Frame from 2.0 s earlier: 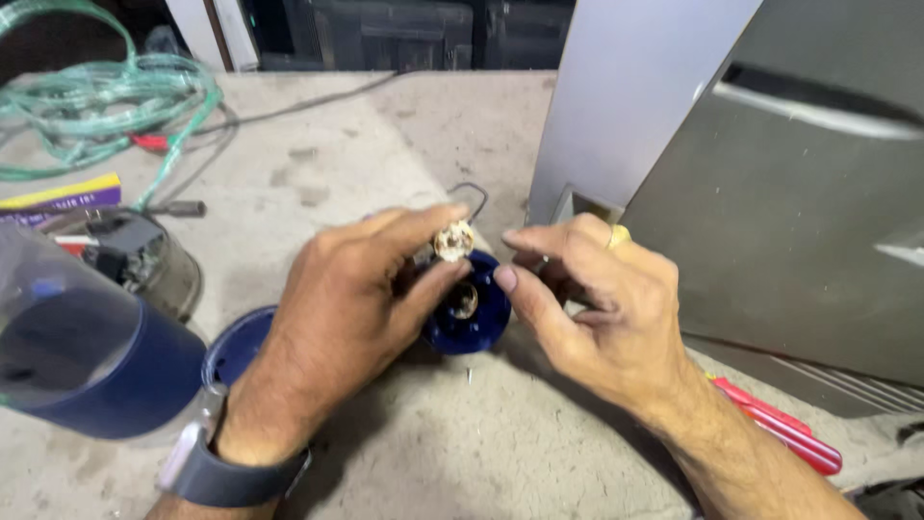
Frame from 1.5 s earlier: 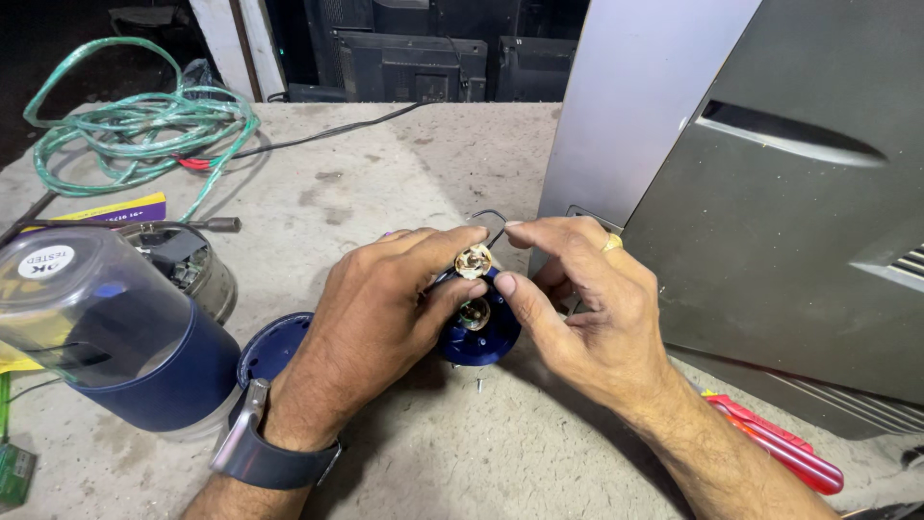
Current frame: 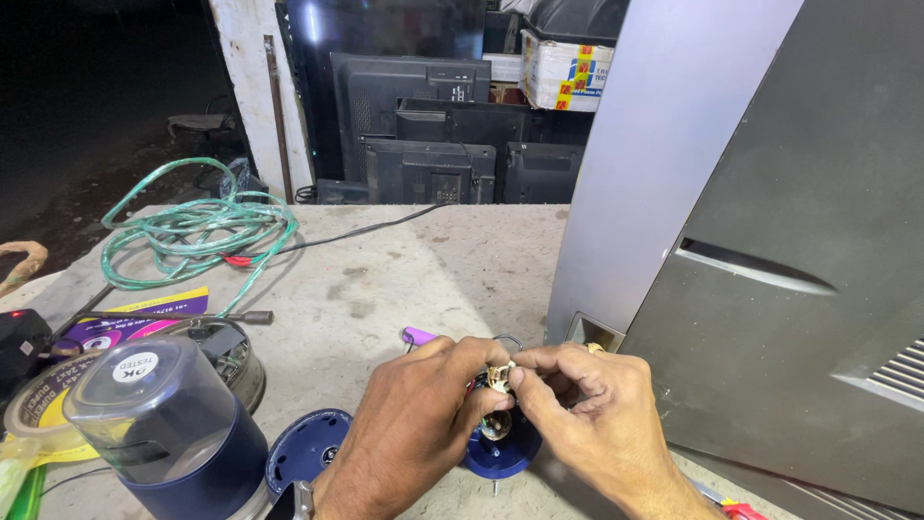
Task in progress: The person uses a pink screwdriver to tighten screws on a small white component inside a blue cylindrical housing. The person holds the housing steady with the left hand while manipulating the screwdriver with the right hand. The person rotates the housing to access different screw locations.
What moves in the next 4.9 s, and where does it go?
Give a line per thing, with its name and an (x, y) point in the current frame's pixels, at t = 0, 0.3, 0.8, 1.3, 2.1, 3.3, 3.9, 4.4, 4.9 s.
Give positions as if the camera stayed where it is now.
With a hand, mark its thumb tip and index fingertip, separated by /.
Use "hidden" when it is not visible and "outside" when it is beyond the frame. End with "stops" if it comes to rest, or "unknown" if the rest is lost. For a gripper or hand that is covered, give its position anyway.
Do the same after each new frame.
small white round motor cap with wires: (500, 377) (503, 374) (506, 372) (511, 372) (530, 382) (513, 397) (504, 409) (500, 400) (510, 387)
blue cylindrical motor housing: (500, 435) (500, 435) (501, 431) (499, 434) (494, 403) (500, 410) stops
left hand: (503, 399)/(496, 365) (508, 399)/(495, 350) (512, 395)/(510, 359) (510, 392)/(493, 326) (470, 377)/(463, 302) (464, 394)/(497, 359) (491, 403)/(492, 373) (482, 386)/(490, 353) (484, 395)/(499, 346)
right hand: (518, 377)/(517, 364) (524, 376)/(520, 365) (529, 389)/(522, 350) (523, 389)/(502, 362) (541, 404)/(542, 386) (530, 421)/(540, 363) (525, 426)/(532, 378) (512, 428)/(515, 388) (522, 412)/(529, 368)

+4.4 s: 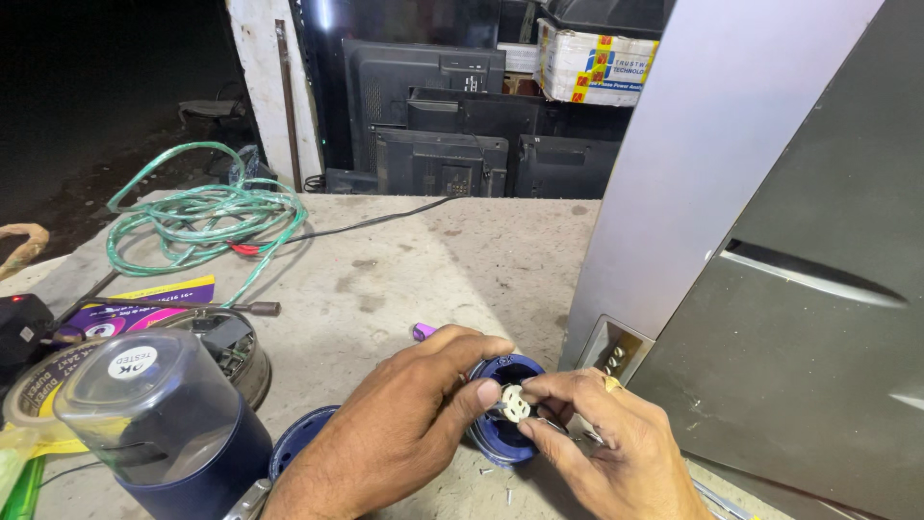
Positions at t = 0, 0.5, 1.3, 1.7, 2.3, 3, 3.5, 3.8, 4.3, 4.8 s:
small white round motor cap with wires: (514, 403) (525, 389) (517, 396) (522, 395) (537, 387) (534, 391) (526, 391) (524, 395) stops
left hand: (498, 388)/(505, 354) (499, 397)/(516, 347) (490, 385)/(496, 370) (500, 382)/(516, 371) (501, 384)/(517, 369) (503, 411)/(507, 396) (503, 399)/(507, 389) (502, 400)/(505, 383) (506, 407)/(517, 368) (484, 405)/(496, 391)
right hand: (525, 432)/(530, 390) (536, 415)/(544, 370) (529, 424)/(547, 374) (538, 419)/(559, 370) (560, 401)/(556, 367) (551, 409)/(539, 384) (548, 414)/(547, 365) (544, 417)/(543, 374) (545, 417)/(546, 380) (539, 421)/(540, 394)

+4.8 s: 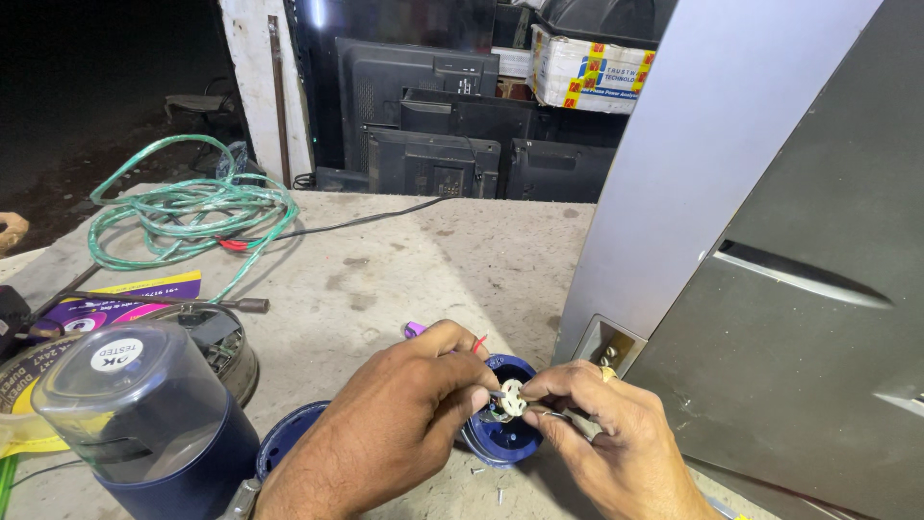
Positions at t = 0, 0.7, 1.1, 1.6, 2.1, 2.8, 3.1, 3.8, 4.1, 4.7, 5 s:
small white round motor cap with wires: (513, 397) (535, 378) (511, 385) (496, 371) (512, 382) (504, 401) (504, 401) (517, 390) (507, 399) (499, 407) (497, 403)
left hand: (476, 405)/(488, 391) (483, 389)/(501, 306) (503, 419)/(505, 378) (510, 401)/(508, 373) (489, 440)/(491, 368) (487, 403)/(489, 389) (477, 400)/(490, 377) (477, 406)/(500, 385) (475, 406)/(501, 381) (498, 436)/(498, 396) (502, 434)/(496, 398)
right hand: (529, 421)/(531, 395) (555, 403)/(568, 363) (523, 419)/(546, 365) (516, 402)/(520, 338) (534, 403)/(533, 380) (530, 419)/(529, 400) (528, 418)/(524, 402) (535, 389)/(533, 367) (542, 407)/(539, 383) (531, 419)/(531, 394) (536, 416)/(537, 391)

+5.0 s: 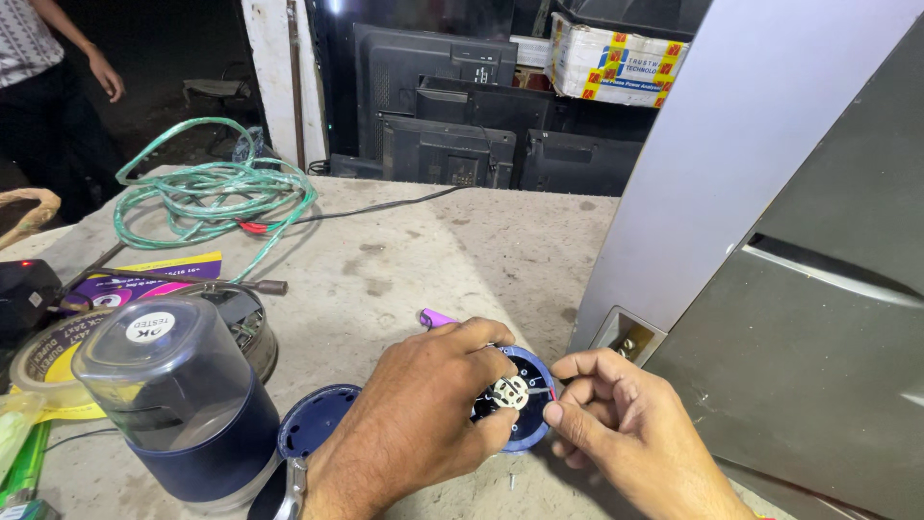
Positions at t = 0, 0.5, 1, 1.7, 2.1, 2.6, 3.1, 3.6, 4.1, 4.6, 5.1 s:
small white round motor cap with wires: (510, 391) (511, 396) (513, 399) (514, 404) (516, 405) (522, 407) (517, 408) (512, 401) (475, 389) (479, 380) (510, 391)
blue cylindrical motor housing: (513, 402) (514, 404) (514, 404) (514, 410) (516, 409) (519, 411) (514, 408) (510, 403) (476, 400) (481, 395) (507, 400)
left hand: (515, 422)/(510, 386) (513, 427)/(506, 387) (516, 431)/(502, 401) (516, 432)/(489, 418) (522, 431)/(498, 415) (526, 442)/(506, 404) (517, 449)/(508, 396) (508, 426)/(500, 390) (456, 420)/(455, 381) (472, 409)/(476, 358) (510, 421)/(503, 384)
right hand: (548, 406)/(549, 382) (558, 391)/(550, 396) (561, 388)/(549, 415) (552, 399)/(568, 401) (560, 396)/(563, 397) (554, 395)/(564, 417) (549, 400)/(569, 421) (538, 385)/(557, 409) outside outside (755, 510)/(776, 510)

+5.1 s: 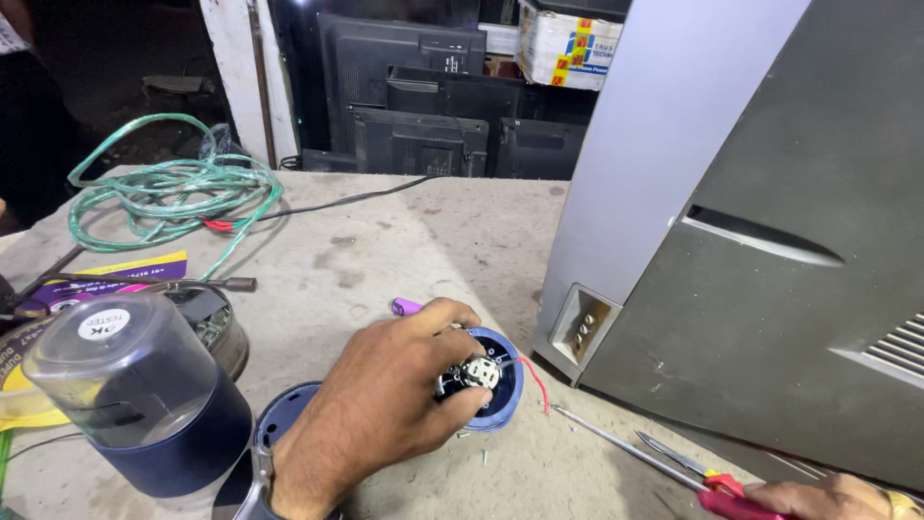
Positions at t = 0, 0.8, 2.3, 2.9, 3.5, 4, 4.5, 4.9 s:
pink screwdriver: (726, 504) (561, 328) (535, 346) (528, 350) (521, 338) (520, 340) (507, 353) (520, 332)
right hand: (721, 471)/(740, 470) (552, 353)/(561, 317) (519, 366)/(527, 339) (507, 370)/(523, 338) (501, 355)/(510, 324) (498, 361)/(503, 334) (503, 382)/(494, 345) (501, 355)/(511, 334)

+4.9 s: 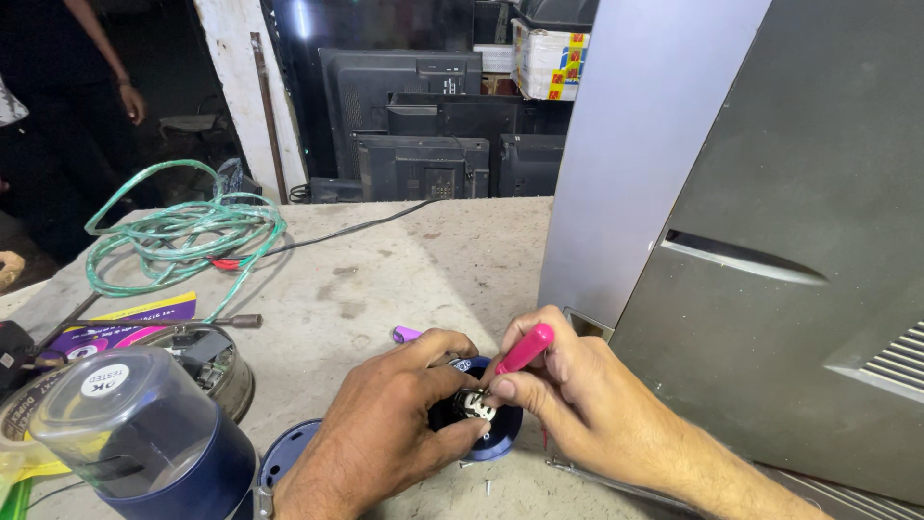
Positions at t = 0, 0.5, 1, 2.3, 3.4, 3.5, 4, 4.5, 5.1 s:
pink screwdriver: (517, 357) (497, 378) (511, 386) (560, 413) (595, 445) (602, 439) (561, 463) (557, 468) (557, 454)
right hand: (499, 381)/(509, 358) (489, 397)/(485, 369) (506, 402)/(495, 373) (548, 428)/(554, 399) (556, 448)/(582, 428) (568, 443)/(596, 424) (530, 454)/(570, 452) (529, 456)/(561, 450) (527, 446)/(567, 438)

